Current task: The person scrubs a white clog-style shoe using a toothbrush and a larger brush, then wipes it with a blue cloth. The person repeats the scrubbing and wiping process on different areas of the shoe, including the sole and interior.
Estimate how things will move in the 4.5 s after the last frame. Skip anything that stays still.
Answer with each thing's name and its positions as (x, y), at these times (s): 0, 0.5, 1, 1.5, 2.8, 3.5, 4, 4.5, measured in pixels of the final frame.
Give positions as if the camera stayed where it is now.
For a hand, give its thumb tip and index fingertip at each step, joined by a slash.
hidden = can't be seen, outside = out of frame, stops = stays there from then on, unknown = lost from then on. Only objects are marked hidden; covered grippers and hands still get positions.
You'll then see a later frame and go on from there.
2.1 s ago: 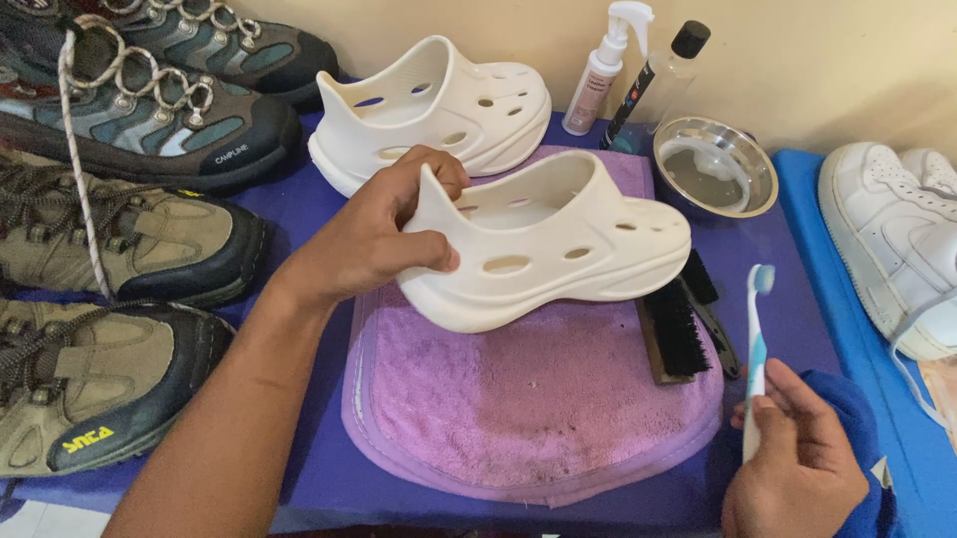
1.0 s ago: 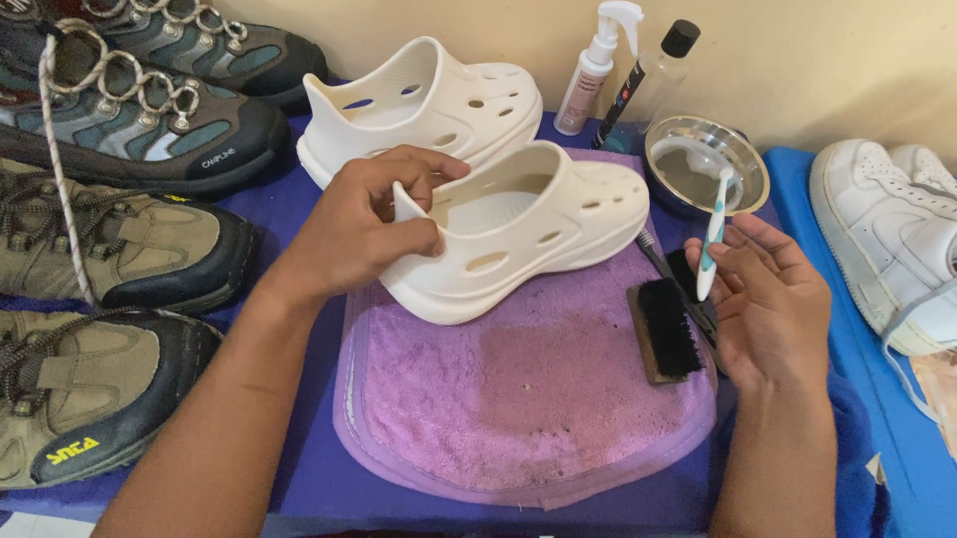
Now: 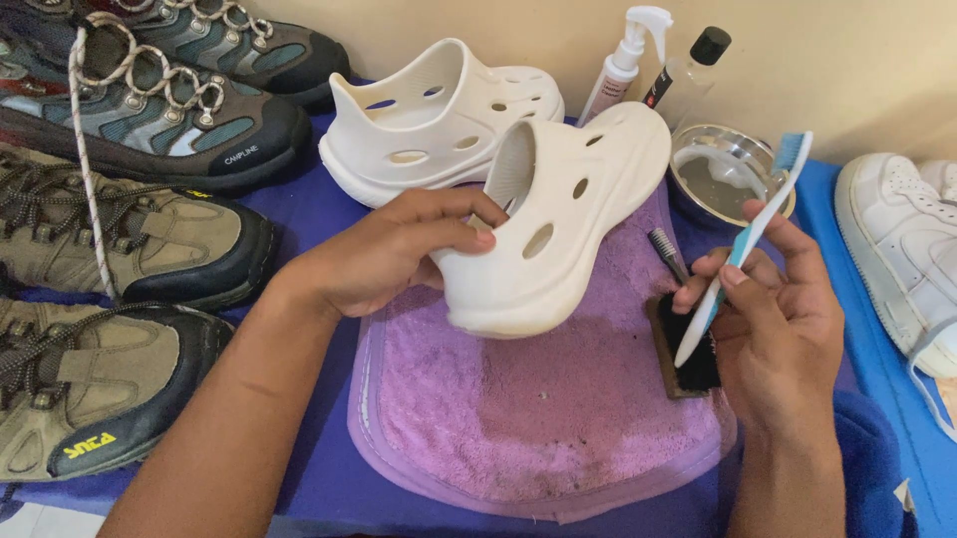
white clog shoe: (550, 221) (563, 224) (564, 226) (564, 225) (583, 251) (574, 243) (580, 249) (570, 254)
white and teal toothbrush: (740, 251) (606, 310) (609, 317) (643, 310) (635, 301) (597, 286) (677, 280) (690, 289)
left hand: (487, 243)/(504, 236) (477, 268)/(546, 231) (515, 259)/(550, 236) (505, 261)/(545, 233) (497, 271)/(565, 252) (493, 252)/(553, 201) (517, 246)/(542, 249) (487, 192)/(476, 236)
right hand: (725, 271)/(751, 211) (622, 316)/(589, 310) (536, 333)/(593, 311) (570, 310)/(638, 303) (538, 310)/(627, 292) (515, 305)/(599, 280) (603, 266)/(673, 274) (611, 277)/(675, 284)

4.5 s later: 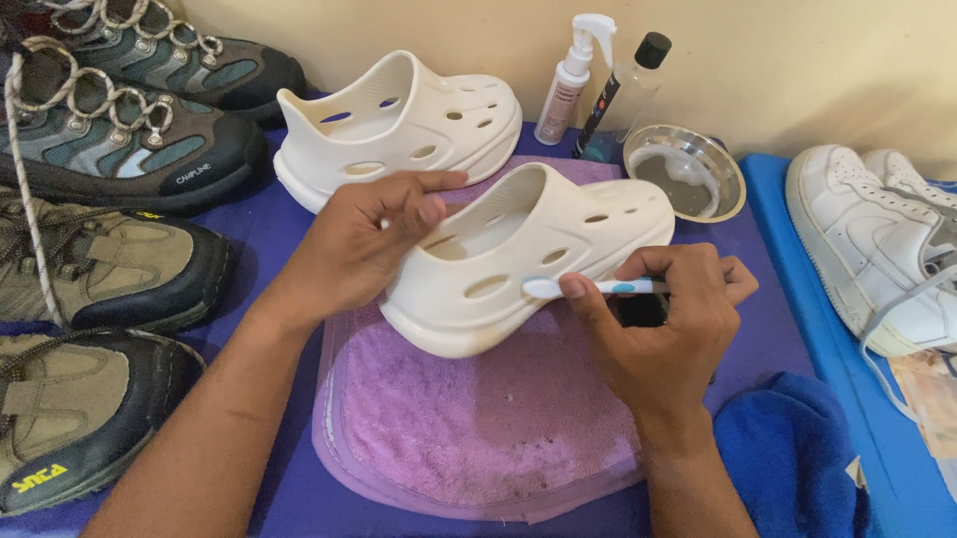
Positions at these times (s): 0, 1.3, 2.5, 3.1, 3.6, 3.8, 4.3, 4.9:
white clog shoe: (523, 257) (527, 234) (507, 236) (508, 238) (507, 240) (508, 239) (509, 240) (517, 259)
white and teal toothbrush: (625, 287) (576, 290) (721, 272) (558, 387) stops
wooden brush with black bristles: (640, 311) (640, 311) (640, 311) (660, 341) (754, 318) (753, 308) stops
thin black brush with white bristles: (624, 254) (624, 254) (624, 254) (624, 254) (624, 254) (677, 317) (723, 321) (695, 274)
left hand: (436, 201)/(432, 243) (434, 178)/(426, 185) (450, 246)/(416, 230) (453, 245)/(418, 230) (454, 246)/(417, 234) (454, 247)/(416, 237) (456, 247)/(416, 235) (457, 263)/(417, 246)
right hand: (565, 278)/(627, 282) (506, 294)/(573, 288) (648, 277)/(701, 311) (614, 361)/(666, 299) (713, 337)/(758, 302) (683, 322)/(703, 309) (727, 354)/(739, 357) (569, 406)/(557, 381)

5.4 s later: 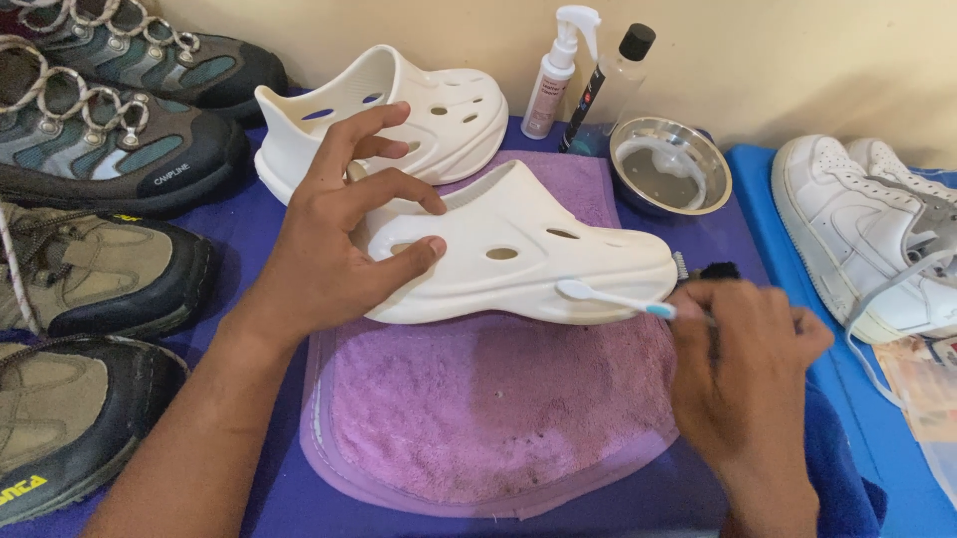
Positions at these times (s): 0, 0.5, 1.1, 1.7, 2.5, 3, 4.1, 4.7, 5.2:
white and teal toothbrush: (661, 309) (622, 283) (675, 302) (667, 323) (716, 297) (686, 290) (580, 205) (590, 219) (589, 232)
left hand: (440, 242)/(436, 211) (441, 225)/(442, 198) (469, 281)/(441, 209) (469, 303)/(444, 217) (470, 303)/(463, 209) (470, 305)/(465, 207) (470, 310)/(439, 222) (470, 310)/(438, 220) (462, 303)/(462, 210)
right hand: (683, 309)/(676, 306) (538, 300)/(633, 274) (603, 301)/(682, 290) (594, 326)/(674, 314) (666, 276)/(741, 294) (628, 284)/(703, 282) (520, 205)/(596, 198) (536, 227)/(603, 213) (533, 242)/(601, 228)

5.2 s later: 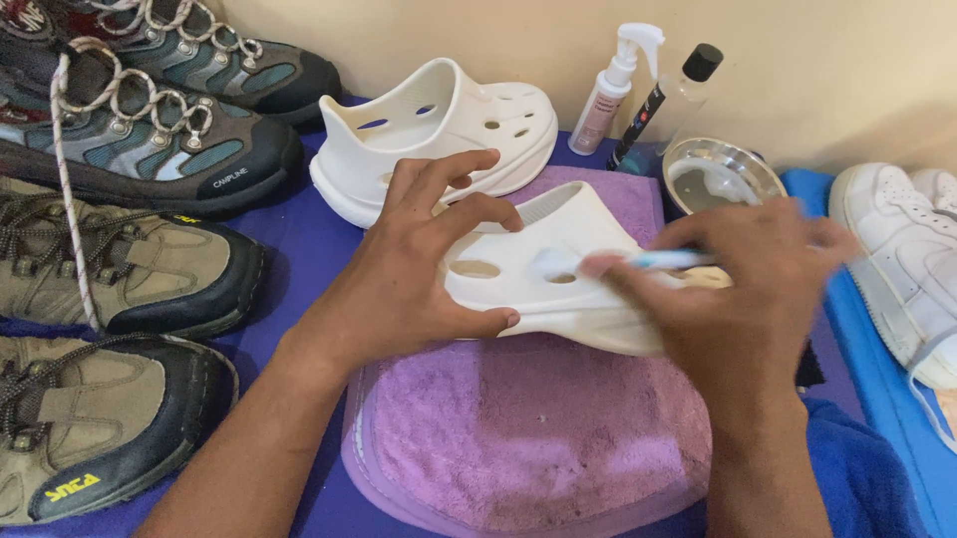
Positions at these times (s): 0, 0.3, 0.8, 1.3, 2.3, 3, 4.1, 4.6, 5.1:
white and teal toothbrush: (655, 260) (625, 270) (691, 247) (696, 228) (690, 279) (657, 269) (716, 241) (707, 284) (794, 319)
right hand: (583, 263)/(657, 252) (549, 281)/(630, 260) (622, 242)/(683, 241) (637, 206)/(705, 218) (625, 301)/(684, 275) (590, 270)/(664, 263) (665, 229)/(725, 237) (648, 284)/(697, 284) (741, 304)/(785, 313)

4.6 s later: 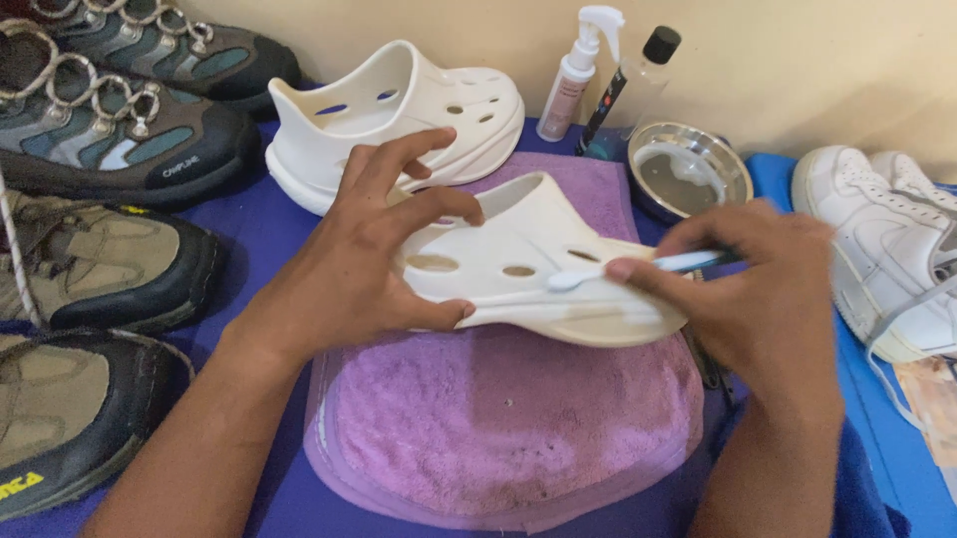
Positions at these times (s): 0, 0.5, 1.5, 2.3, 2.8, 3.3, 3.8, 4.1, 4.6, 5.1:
white clog shoe: (529, 265) (530, 264) (533, 252) (534, 255) (512, 304) (508, 301) (511, 301) (520, 285) (510, 293) (512, 294)
white and teal toothbrush: (665, 265) (750, 297) (717, 327) (716, 340) (654, 315) (635, 300) (655, 301) (661, 316) (598, 310) (603, 318)
left hand: (462, 313)/(478, 224) (464, 311)/(473, 225) (462, 299)/(471, 212) (466, 307)/(474, 218) (473, 275)/(472, 215) (454, 307)/(463, 231) (455, 307)/(448, 295) (487, 308)/(476, 307) (475, 344)/(451, 340) (474, 341)/(455, 341)
right hand: (609, 266)/(657, 264) (700, 284)/(741, 292) (665, 326)/(715, 321) (664, 322)/(711, 329) (602, 312)/(654, 305) (556, 303)/(646, 295) (593, 286)/(663, 289) (605, 311)/(669, 306) (517, 312)/(604, 302) (518, 318)/(605, 308)

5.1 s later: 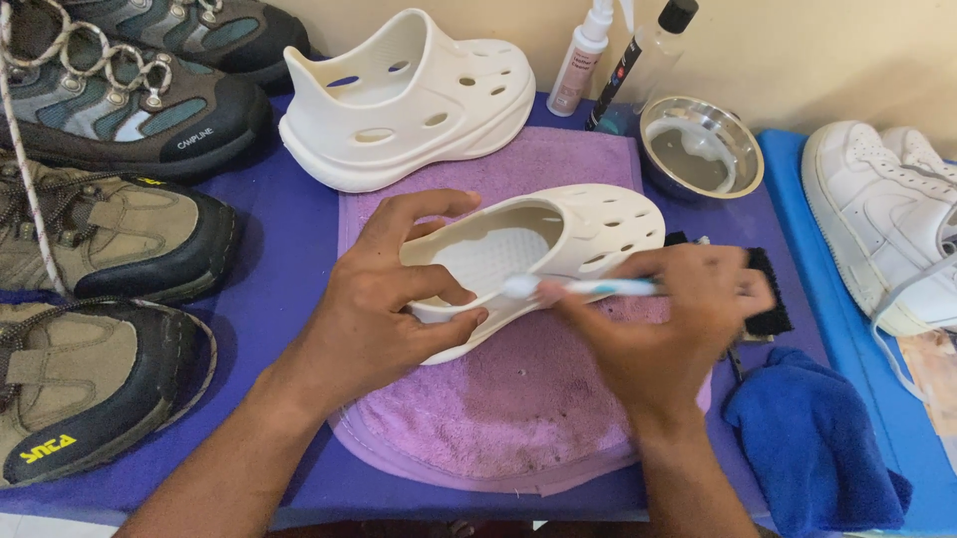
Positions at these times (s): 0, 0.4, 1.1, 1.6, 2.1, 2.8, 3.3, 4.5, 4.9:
white clog shoe: (526, 263) (529, 262) (530, 262) (530, 261) (526, 262) (527, 251) (529, 246) (530, 246) (515, 247)
white and teal toothbrush: (616, 287) (622, 283) (618, 289) (638, 328) stops
wooden brush with black bristles: (764, 299) (764, 299) (764, 299) (764, 299) (813, 289) (461, 296) (467, 291) (474, 304) hidden
left hand: (488, 310)/(471, 309) (490, 311)/(470, 310) (491, 312)/(469, 308) (490, 308)/(468, 306) (488, 312)/(464, 307) (484, 309)/(476, 303) (476, 313)/(448, 314) (450, 320)/(448, 315) (486, 318)/(455, 318)
right hand: (531, 289)/(616, 278) (547, 278)/(628, 280) (541, 285)/(620, 284) (628, 315)/(655, 300) (806, 298)/(869, 293) (523, 362)/(510, 287) (461, 351)/(504, 303) (454, 364)/(494, 304) (511, 295)/(551, 264)

